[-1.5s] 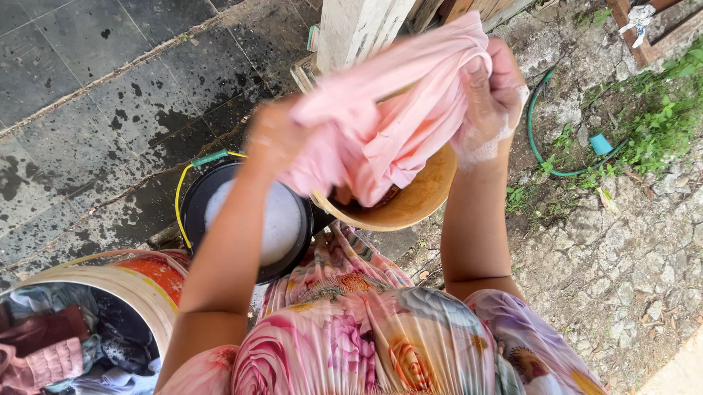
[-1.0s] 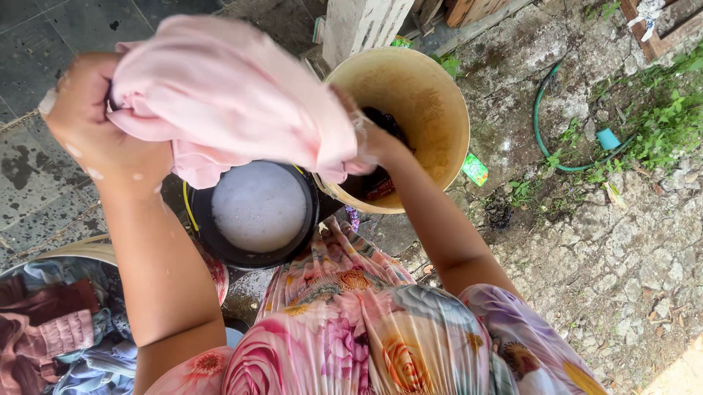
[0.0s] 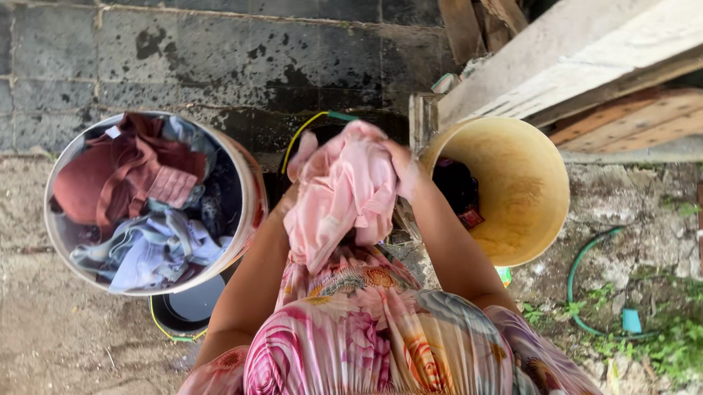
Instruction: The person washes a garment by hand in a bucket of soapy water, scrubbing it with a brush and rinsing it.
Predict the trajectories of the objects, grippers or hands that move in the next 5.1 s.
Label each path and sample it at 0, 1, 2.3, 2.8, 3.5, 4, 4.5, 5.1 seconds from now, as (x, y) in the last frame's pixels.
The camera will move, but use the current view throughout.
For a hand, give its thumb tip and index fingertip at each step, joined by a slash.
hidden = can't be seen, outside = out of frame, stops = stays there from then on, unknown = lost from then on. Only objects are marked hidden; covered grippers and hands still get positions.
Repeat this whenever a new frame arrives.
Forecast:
pink garment: (343, 192) (339, 187) (351, 178) (338, 169) (335, 173) (330, 180) (328, 189) (362, 150)
left hand: (342, 172)/(346, 165) (356, 162)/(346, 130) (328, 164)/(334, 139) (276, 112)/(298, 112) (337, 189)/(318, 179) (337, 201)/(324, 200) (331, 207)/(325, 205) (354, 135)/(348, 126)
right hand: (381, 140)/(372, 143) (373, 167)/(356, 148) (403, 115)/(394, 108) (386, 145)/(397, 134) (353, 188)/(344, 176) (339, 203)/(337, 190) (340, 199)/(343, 198) (392, 137)/(382, 126)

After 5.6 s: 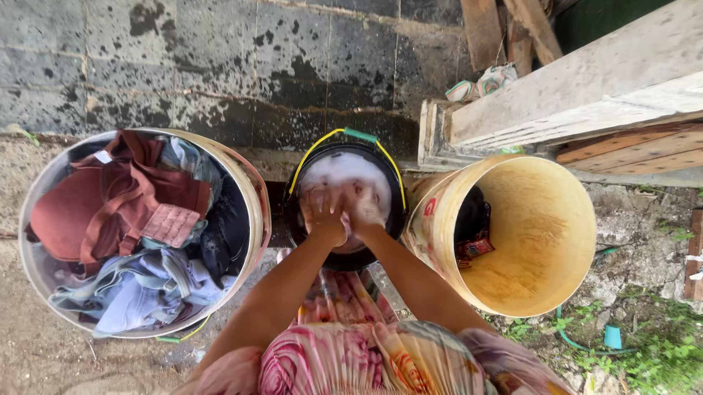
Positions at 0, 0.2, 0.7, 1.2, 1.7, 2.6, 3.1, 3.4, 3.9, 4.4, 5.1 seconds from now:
pink garment: (343, 217) (341, 214) (343, 208) (347, 201) (339, 230) (334, 201) (329, 221) (338, 214) (339, 210) (339, 197) (341, 198)
left hand: (345, 228)/(335, 193) (338, 231)/(333, 201) (334, 231)/(324, 202) (349, 220)/(331, 180) (329, 186)/(329, 183) (345, 208)/(362, 212) (299, 199)/(341, 189) (305, 189)/(340, 183) (331, 198)/(358, 203) (315, 184)/(346, 185) (359, 190)/(371, 203)
right hand: (344, 208)/(351, 203) (340, 224)/(345, 220) (347, 213)/(349, 212) (353, 193)/(369, 193) (336, 255)/(320, 234) (337, 201)/(340, 199) (339, 237)/(328, 209) (333, 223)/(338, 203) (373, 175)/(371, 202) (339, 213)/(351, 186) (367, 166)/(347, 178)

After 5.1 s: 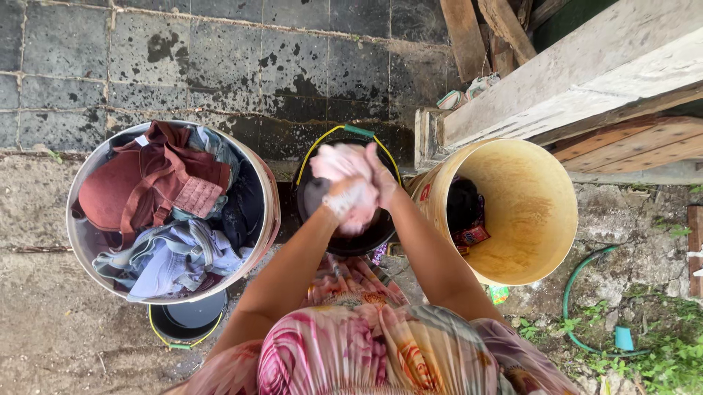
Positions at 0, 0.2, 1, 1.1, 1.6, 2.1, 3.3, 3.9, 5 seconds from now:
pink garment: (346, 181) (361, 188) (358, 197) (362, 195) (368, 186) (367, 195) (370, 178) (410, 156) (381, 167)
left hand: (363, 170)/(374, 184) (352, 174)/(370, 184) (350, 159)/(361, 164) (347, 161)/(357, 167) (339, 161)/(334, 149) (363, 183)/(354, 167) (363, 156)/(356, 143) (328, 164)/(324, 159) (309, 146)/(309, 132)
right hand: (370, 151)/(352, 164) (350, 169)/(349, 153) (370, 166)/(366, 166) (382, 161)/(378, 159) (398, 163)/(397, 143) (383, 187)/(380, 144) (394, 148)/(388, 144) (492, 113)/(487, 103) (474, 128)/(474, 107)

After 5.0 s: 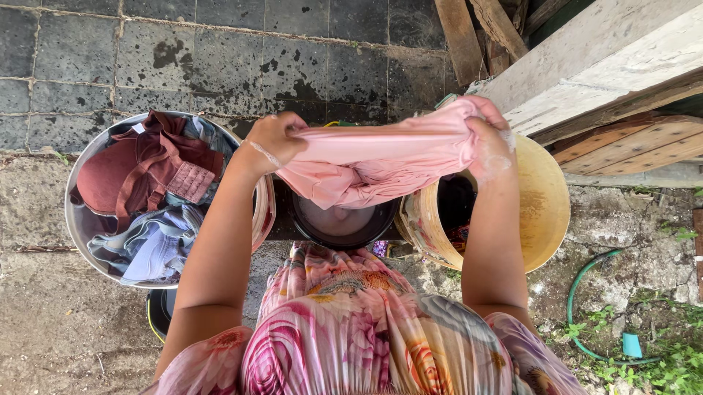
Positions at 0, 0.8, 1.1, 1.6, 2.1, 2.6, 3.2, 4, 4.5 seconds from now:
pink garment: (373, 161) (358, 181) (363, 175) (353, 183) (346, 193) (351, 183) (344, 183) (344, 197) (336, 171)
left hand: (302, 143)/(303, 130) (342, 166)/(359, 145) (352, 159)/(354, 157) (347, 151)/(365, 165) (350, 172)/(369, 182) (334, 161)/(353, 168) (314, 163)/(339, 174) (337, 167)/(365, 176) (318, 164)/(349, 162)
right hand: (464, 121)/(463, 99) (384, 148)/(389, 158) (381, 141)/(390, 152) (372, 155)/(374, 161) (362, 165)/(358, 153) (430, 185)/(426, 190) (412, 204)/(412, 202) (375, 171)/(375, 142) (341, 177)/(338, 149)

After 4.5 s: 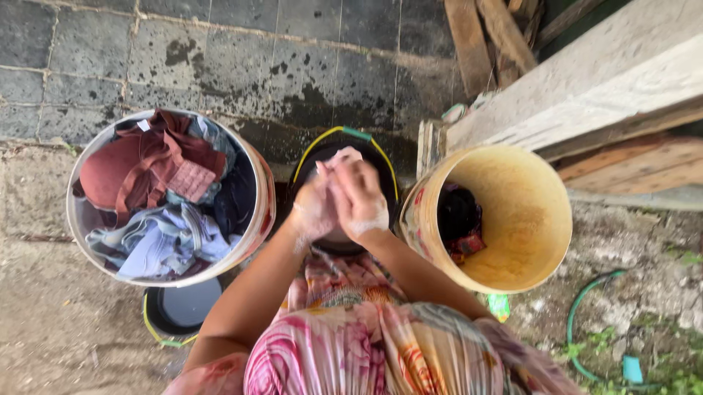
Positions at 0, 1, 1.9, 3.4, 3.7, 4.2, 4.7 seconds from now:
pink garment: (338, 176) (346, 192) (345, 196) (342, 200) (339, 191) (342, 199) (338, 186)
wooden scrub brush with white bristles: hidden (381, 165) (383, 161) (364, 165) (344, 199) (370, 161) (384, 165)
left hand: (321, 167)/(352, 167) (309, 165)/(357, 175) (332, 170)/(353, 177) (296, 167)/(353, 169) (297, 162)/(357, 175) (288, 156)/(358, 165) (275, 148)/(351, 158)
right hand: (343, 181)/(342, 154) (392, 145)/(386, 127) (379, 162)/(379, 131) (345, 187)/(340, 159) (342, 197)/(335, 169) (357, 170)/(358, 141) (385, 160)/(391, 145)

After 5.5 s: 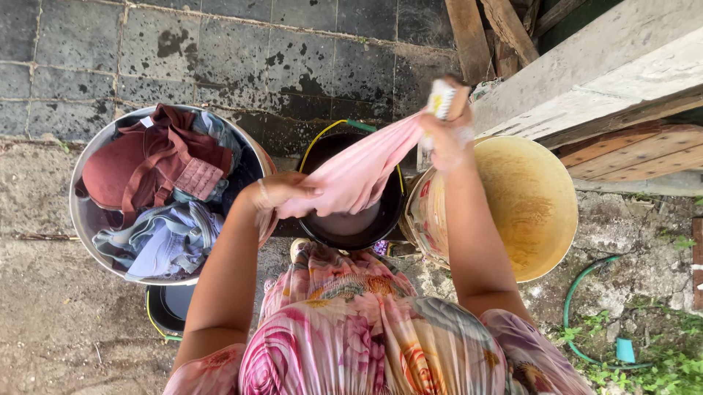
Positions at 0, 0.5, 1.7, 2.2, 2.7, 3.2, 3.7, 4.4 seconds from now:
pink garment: (354, 173) (346, 166) (333, 193) (339, 189) (343, 191) (333, 181) (341, 186) (349, 181)
wooden scrub brush with white bristles: (444, 108) (440, 120) (361, 164) (357, 163) (365, 159) (348, 173) (387, 148) (401, 166)
left hand: (317, 187)/(329, 188) (297, 161)/(309, 144) (321, 176)/(348, 168) (324, 164)/(352, 160) (319, 161)/(352, 154) (301, 146)/(344, 147) (298, 152)/(352, 158) (331, 170)/(326, 161)
right hand: (419, 121)/(436, 88) (418, 128)/(430, 106) (359, 164)/(370, 136) (351, 163)/(364, 132) (359, 152)/(371, 127) (349, 176)/(359, 147) (381, 142)/(374, 132) (394, 171)/(385, 147)

